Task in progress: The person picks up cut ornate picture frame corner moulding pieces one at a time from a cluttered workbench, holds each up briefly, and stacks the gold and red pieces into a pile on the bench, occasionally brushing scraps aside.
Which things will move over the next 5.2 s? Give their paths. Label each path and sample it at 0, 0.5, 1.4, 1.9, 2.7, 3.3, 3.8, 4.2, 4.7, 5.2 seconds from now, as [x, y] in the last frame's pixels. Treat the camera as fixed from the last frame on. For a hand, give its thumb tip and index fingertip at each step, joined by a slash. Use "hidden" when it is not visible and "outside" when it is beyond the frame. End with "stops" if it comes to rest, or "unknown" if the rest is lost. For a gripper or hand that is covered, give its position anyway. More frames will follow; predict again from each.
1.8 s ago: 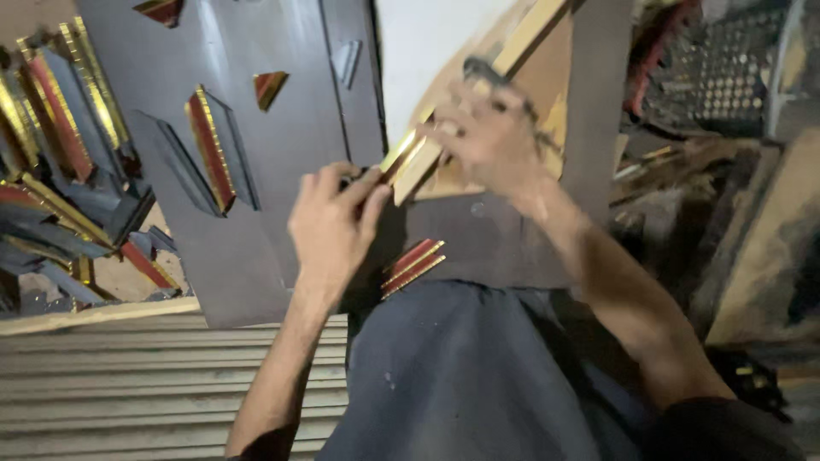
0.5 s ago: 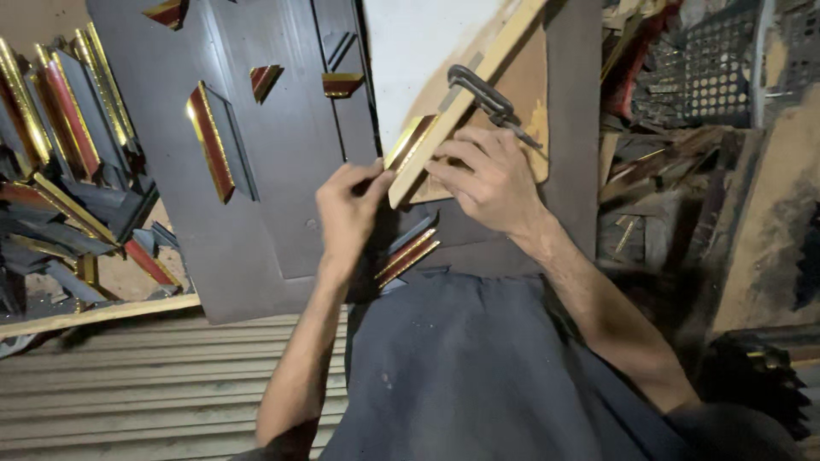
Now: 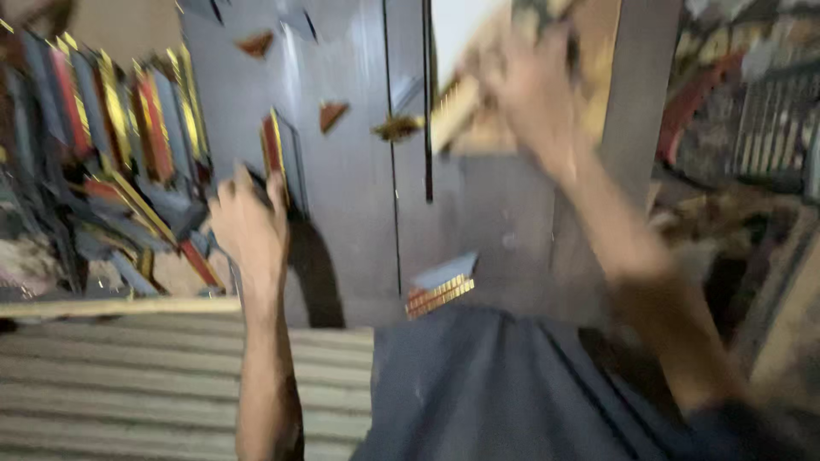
white and tan saw sled with clamped wooden fence: [519, 32] [517, 132] [519, 39] [522, 121] [524, 142] [524, 142] [520, 39] [533, 154] [522, 140] [522, 140]
red and gold moulding piece: [448, 92] [444, 237] hidden hidden hidden [450, 273] [450, 273] [450, 273] [450, 273] hidden
red and gold moulding piece: [273, 154] [272, 152] [458, 99] [463, 191] [443, 261] [443, 261] [443, 261] [443, 261] [443, 261] hidden
red and gold moulding piece with grey back: [293, 160] [293, 160] [294, 154] [294, 151] [396, 205] [460, 198] [460, 76] [462, 202] [468, 226] [449, 260]
red and gold moulding piece with grey back: hidden hidden hidden hidden hidden hidden hidden [216, 115] [287, 164] [312, 136]
red and gold moulding piece with grey back: hidden hidden hidden hidden hidden hidden hidden [225, 113] [304, 159] [304, 159]
left hand: [279, 177]/[253, 169] [271, 193]/[266, 180] [298, 186]/[265, 171] [295, 174]/[280, 176] [386, 232]/[365, 219] [430, 225]/[423, 210] [264, 143]/[231, 136] [239, 128]/[184, 102] [293, 158]/[281, 146] [302, 167]/[285, 159]
right hand: [484, 83]/[462, 71] [476, 226]/[462, 221] [487, 89]/[480, 58] [468, 181]/[459, 138] [482, 213]/[477, 186] [503, 226]/[502, 207] [511, 86]/[489, 73] [501, 202]/[478, 183] [487, 219]/[487, 206] [485, 245]/[481, 231]

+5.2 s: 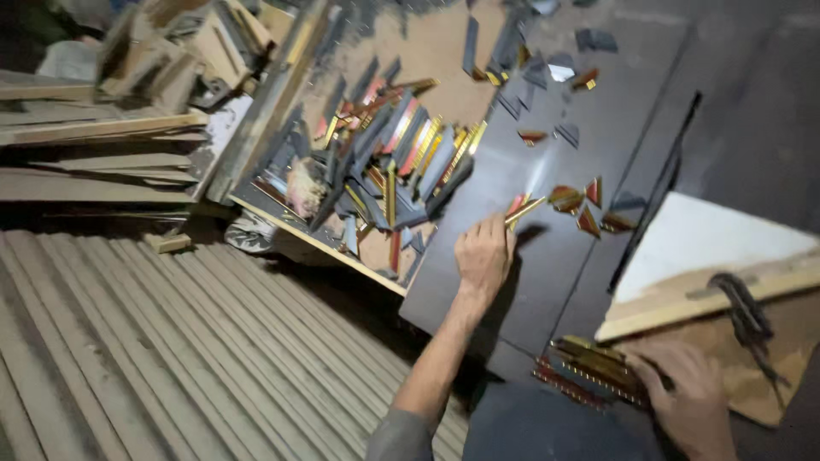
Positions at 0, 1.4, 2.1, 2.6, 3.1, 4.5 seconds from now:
white and tan saw sled with clamped wooden fence: [705, 297] [737, 248] [732, 288] [762, 225] [729, 313] hidden
red and gold moulding piece with grey back: [525, 210] [668, 224] [590, 367] [590, 367] [590, 367] hidden
red and gold moulding piece with grey back: [515, 205] [515, 205] [620, 306] [682, 222] [633, 325] [592, 372]
red and gold moulding piece with grey back: hidden hidden hidden hidden [505, 179] [513, 208]
left hand: [514, 222]/[507, 211] [515, 246]/[499, 230] [592, 316]/[588, 300] [539, 217]/[531, 209] [495, 205]/[486, 174] [498, 214]/[488, 191]
right hand: [637, 362]/[638, 347] [705, 230]/[711, 224] [618, 381]/[627, 369] [725, 236]/[703, 223] [675, 344]/[658, 321] unknown

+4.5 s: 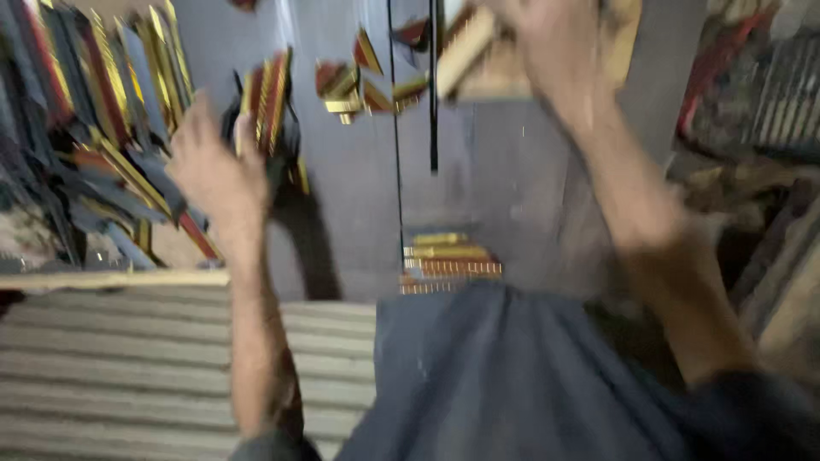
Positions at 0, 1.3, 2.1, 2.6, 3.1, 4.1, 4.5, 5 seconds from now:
white and tan saw sled with clamped wooden fence: hidden [522, 115] [543, 100] [543, 100] [542, 27] [551, 102] [568, 14] [571, 121]
red and gold moulding piece with grey back: [272, 102] [465, 161] [479, 165] [462, 233] [462, 233] hidden hidden hidden
red and gold moulding piece with grey back: [251, 109] [251, 109] [189, 89] [489, 161] [476, 36] [462, 232] stops
red and gold moulding piece with grey back: hidden [284, 98] [284, 98] [284, 98] [284, 98] [476, 162] [475, 64] [474, 181]
red and gold moulding piece with grey back: hidden [295, 154] [295, 154] [295, 154] [295, 154] [295, 154] [295, 154] [282, 128]
left hand: [258, 121]/[223, 95] [445, 187]/[436, 181] [190, 128]/[181, 117] [459, 185]/[451, 168] [315, 128]/[294, 109] [448, 185]/[442, 171] [373, 169]/[361, 152] [289, 157]/[280, 153]

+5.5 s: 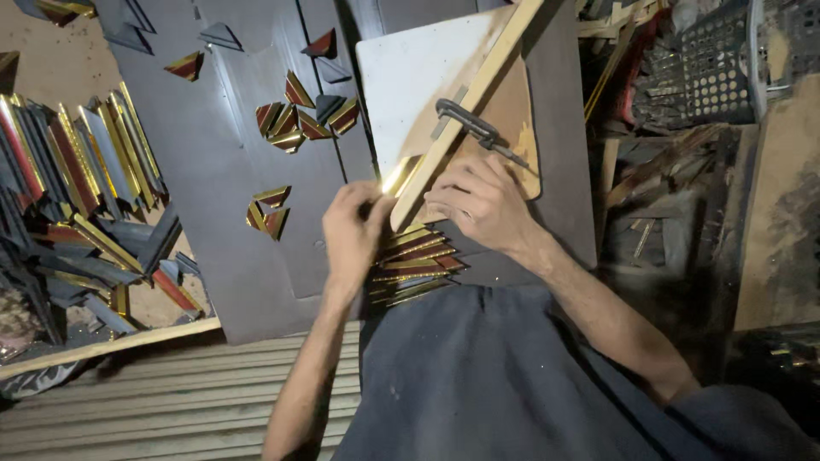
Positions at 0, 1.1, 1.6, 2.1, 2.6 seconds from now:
stack of red and gold moulding pieces: [413, 264] [418, 255] [442, 222] [438, 206] [445, 271]
left hand: [388, 196]/[381, 190] [405, 285]/[383, 241] [434, 261]/[417, 206] [431, 251]/[410, 200] [462, 285]/[461, 235]
right hand: [435, 207]/[430, 196] [422, 205]/[419, 200] [462, 177]/[465, 158] [495, 206]/[496, 194] [449, 252]/[428, 218]

